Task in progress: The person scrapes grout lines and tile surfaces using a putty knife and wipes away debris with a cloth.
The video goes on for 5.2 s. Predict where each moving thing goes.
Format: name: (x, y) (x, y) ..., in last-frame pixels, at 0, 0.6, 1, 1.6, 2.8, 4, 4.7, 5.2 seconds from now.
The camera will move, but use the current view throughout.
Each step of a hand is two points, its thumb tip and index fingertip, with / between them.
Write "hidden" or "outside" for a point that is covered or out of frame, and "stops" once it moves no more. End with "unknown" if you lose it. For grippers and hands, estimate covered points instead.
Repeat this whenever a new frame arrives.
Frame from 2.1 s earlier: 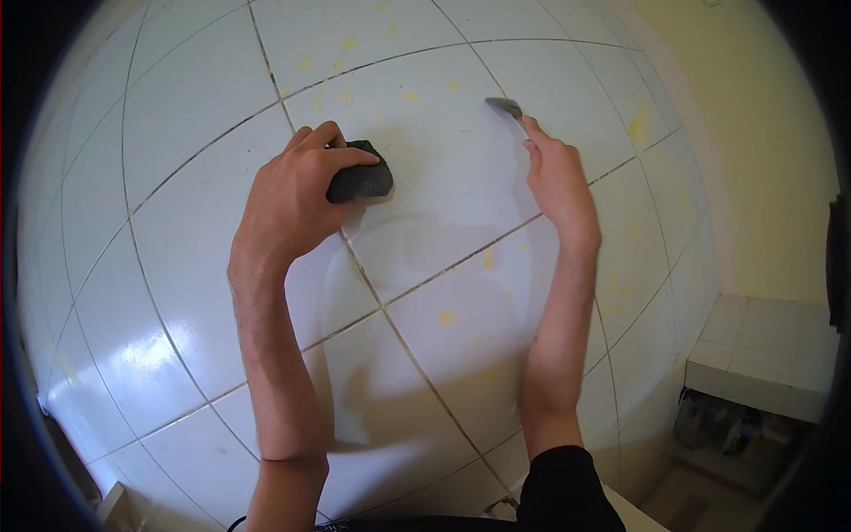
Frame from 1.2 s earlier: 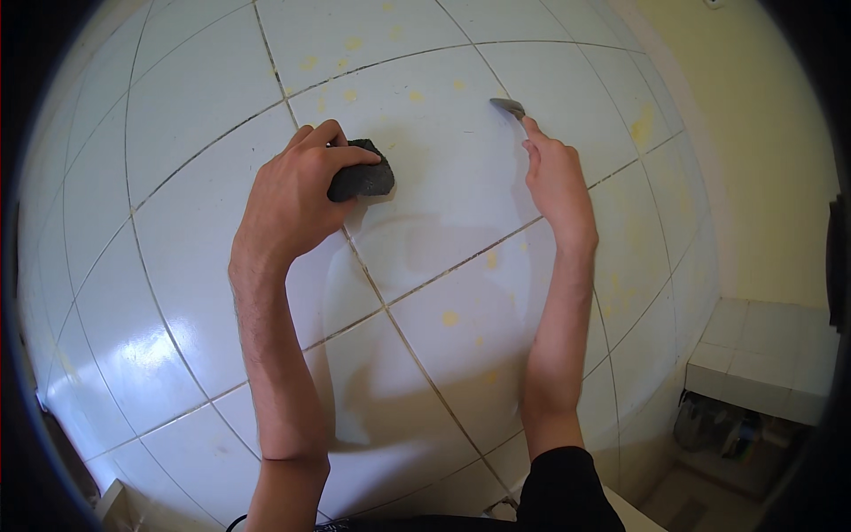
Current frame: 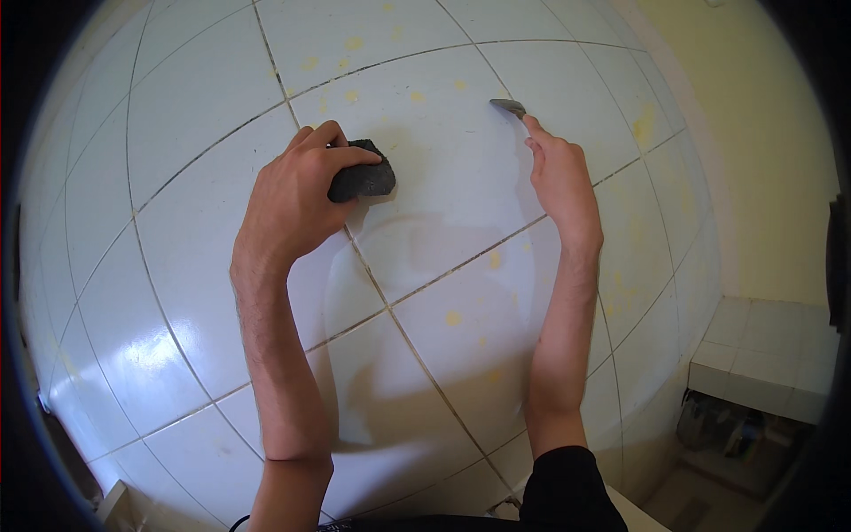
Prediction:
metal putty knife: (516, 109) (513, 106) (512, 107) (508, 107) (469, 101) (477, 104) stops
right hand: (538, 148)/(528, 120) (535, 148)/(525, 119) (534, 147)/(522, 119) (529, 153)/(518, 120) (487, 146)/(484, 119) (493, 143)/(488, 118) (501, 127)/(496, 104) (502, 138)/(493, 103)

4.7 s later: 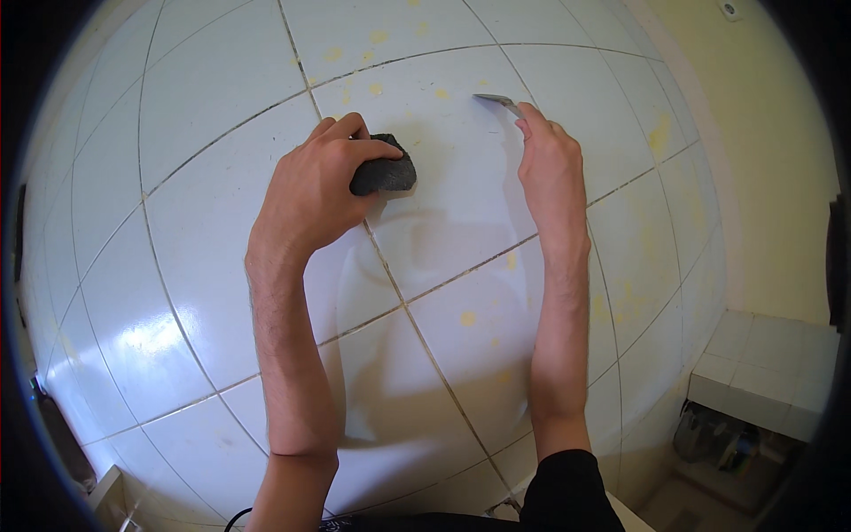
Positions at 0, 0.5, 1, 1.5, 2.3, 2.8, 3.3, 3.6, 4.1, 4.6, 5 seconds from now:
metal putty knife: (505, 102) (500, 99) (495, 96) (492, 95) (502, 102) (498, 99) (492, 100) (488, 98) stops
right hand: (523, 129)/(519, 106) (523, 140)/(516, 105) (522, 145)/(512, 108) (517, 145)/(509, 110) (524, 151)/(514, 113) (520, 150)/(509, 111) (514, 148)/(505, 110) (511, 149)/(502, 113) (502, 140)/(500, 115) stops

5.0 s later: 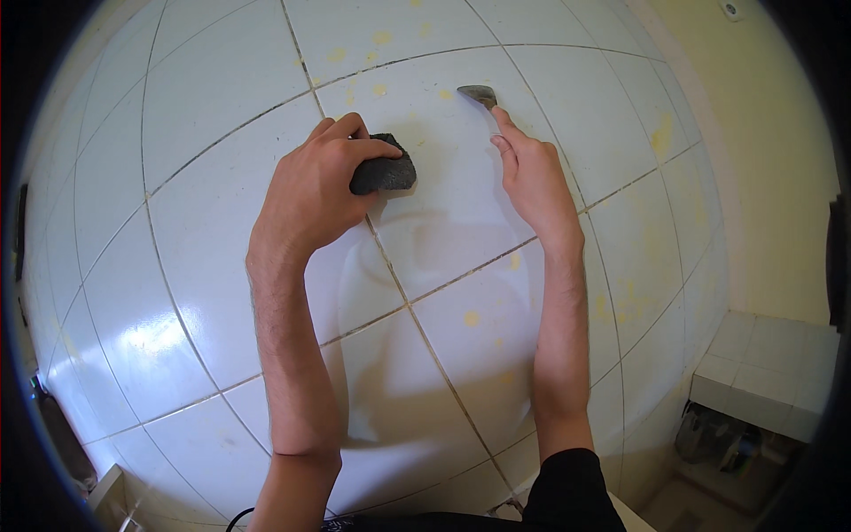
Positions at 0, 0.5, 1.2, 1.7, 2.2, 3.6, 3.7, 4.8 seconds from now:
metal putty knife: (485, 98) (466, 106) (471, 119) (467, 121) (467, 111) (455, 105) stops
dark gray cloth: (384, 169) (386, 168) (375, 172) (383, 178) hidden (370, 161) (367, 160) (361, 164)
left hand: (357, 191)/(391, 156) (359, 191)/(391, 156) (350, 194)/(378, 159) (353, 201)/(381, 173) unknown
right hand: (503, 140)/(499, 115) (493, 160)/(484, 131) (488, 168)/(485, 134) (493, 141)/(484, 125) (490, 128)/(479, 109) (485, 136)/(471, 113) (485, 135)/(471, 114) (482, 135)/(463, 109)

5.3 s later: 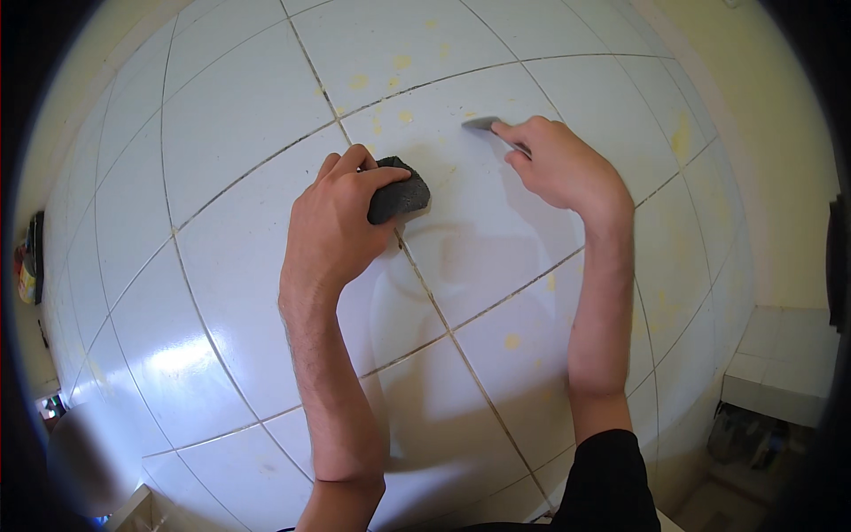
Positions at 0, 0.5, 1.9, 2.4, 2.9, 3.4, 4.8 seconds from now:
metal putty knife: (488, 124) (479, 120) (478, 122) (481, 117) (460, 117) (454, 146) (423, 160)
dark gray cloth: (398, 196) (388, 194) (388, 193) (386, 193) (384, 193) (376, 196) (337, 182)
left hand: (372, 223)/(398, 180) (368, 221)/(390, 180) (368, 220)/(390, 178) (365, 219)/(387, 177) (363, 221)/(384, 179) (357, 221)/(374, 183) (322, 203)/(339, 173)
right hand: (523, 158)/(501, 133) (515, 155)/(494, 128) (514, 156)/(491, 127) (519, 153)/(494, 124) (499, 152)/(476, 124) (494, 176)/(468, 152) (473, 197)/(446, 177)

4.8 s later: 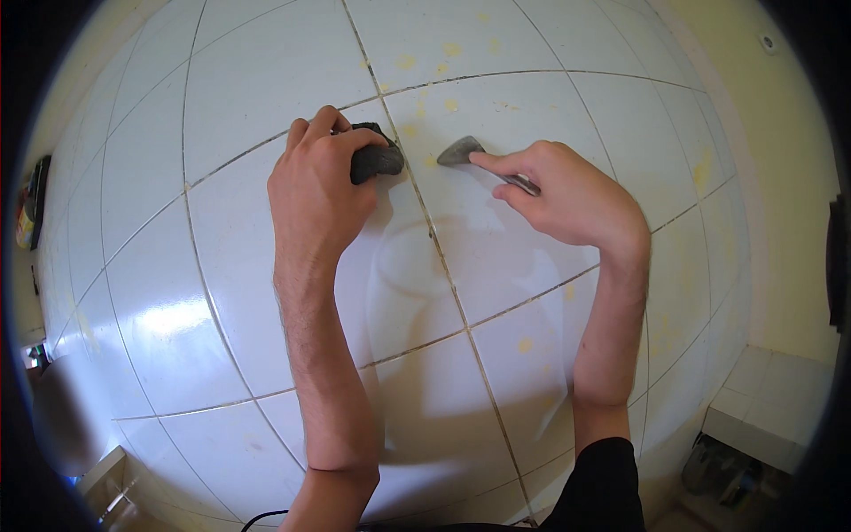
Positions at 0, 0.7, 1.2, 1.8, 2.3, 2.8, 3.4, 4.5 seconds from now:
metal putty knife: (467, 152) (458, 174) (453, 176) (446, 176) (450, 174) (456, 162) stops
dark gray cloth: (375, 158) (374, 153) (374, 149) (378, 149) (375, 150) (382, 182) (383, 182) (393, 188)
right hand: (512, 197)/(487, 172) (509, 208)/(473, 185) (500, 209)/(463, 186) (497, 212)/(460, 189) (494, 216)/(469, 191) (494, 189)/(481, 174) (477, 156)/(476, 151) (484, 186)/(467, 164)

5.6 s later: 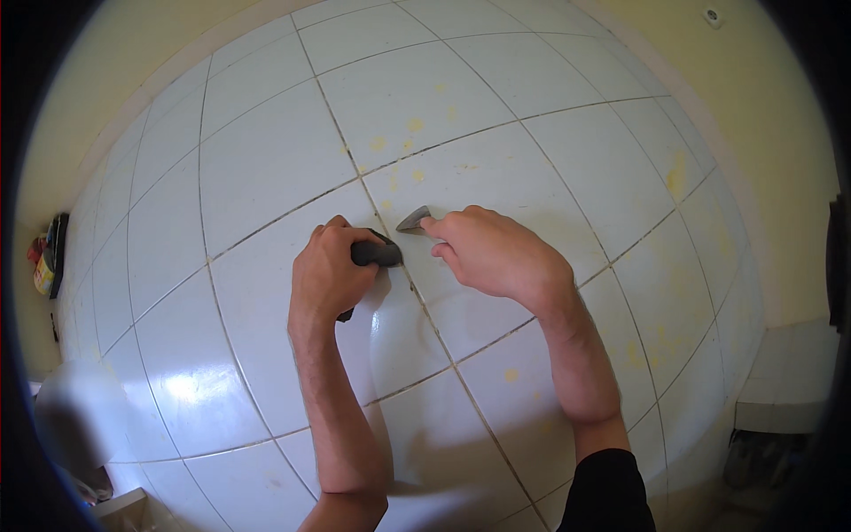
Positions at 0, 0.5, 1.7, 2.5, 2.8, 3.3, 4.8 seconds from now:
metal putty knife: (419, 219) (423, 223) (420, 232) (445, 209) (440, 207) (431, 215) (463, 200)
dark gray cloth: (374, 253) (373, 254) (365, 243) (355, 241) (359, 242) (359, 249) (356, 243)
left hand: (362, 267)/(377, 248) (364, 268)/(378, 245) (352, 265)/(369, 234) stops
right hand: (443, 245)/(438, 233) (449, 249)/(447, 240) (451, 254)/(435, 237) (473, 215)/(465, 210) (467, 207)/(457, 204) (461, 219)/(450, 212) (503, 201)/(471, 191)

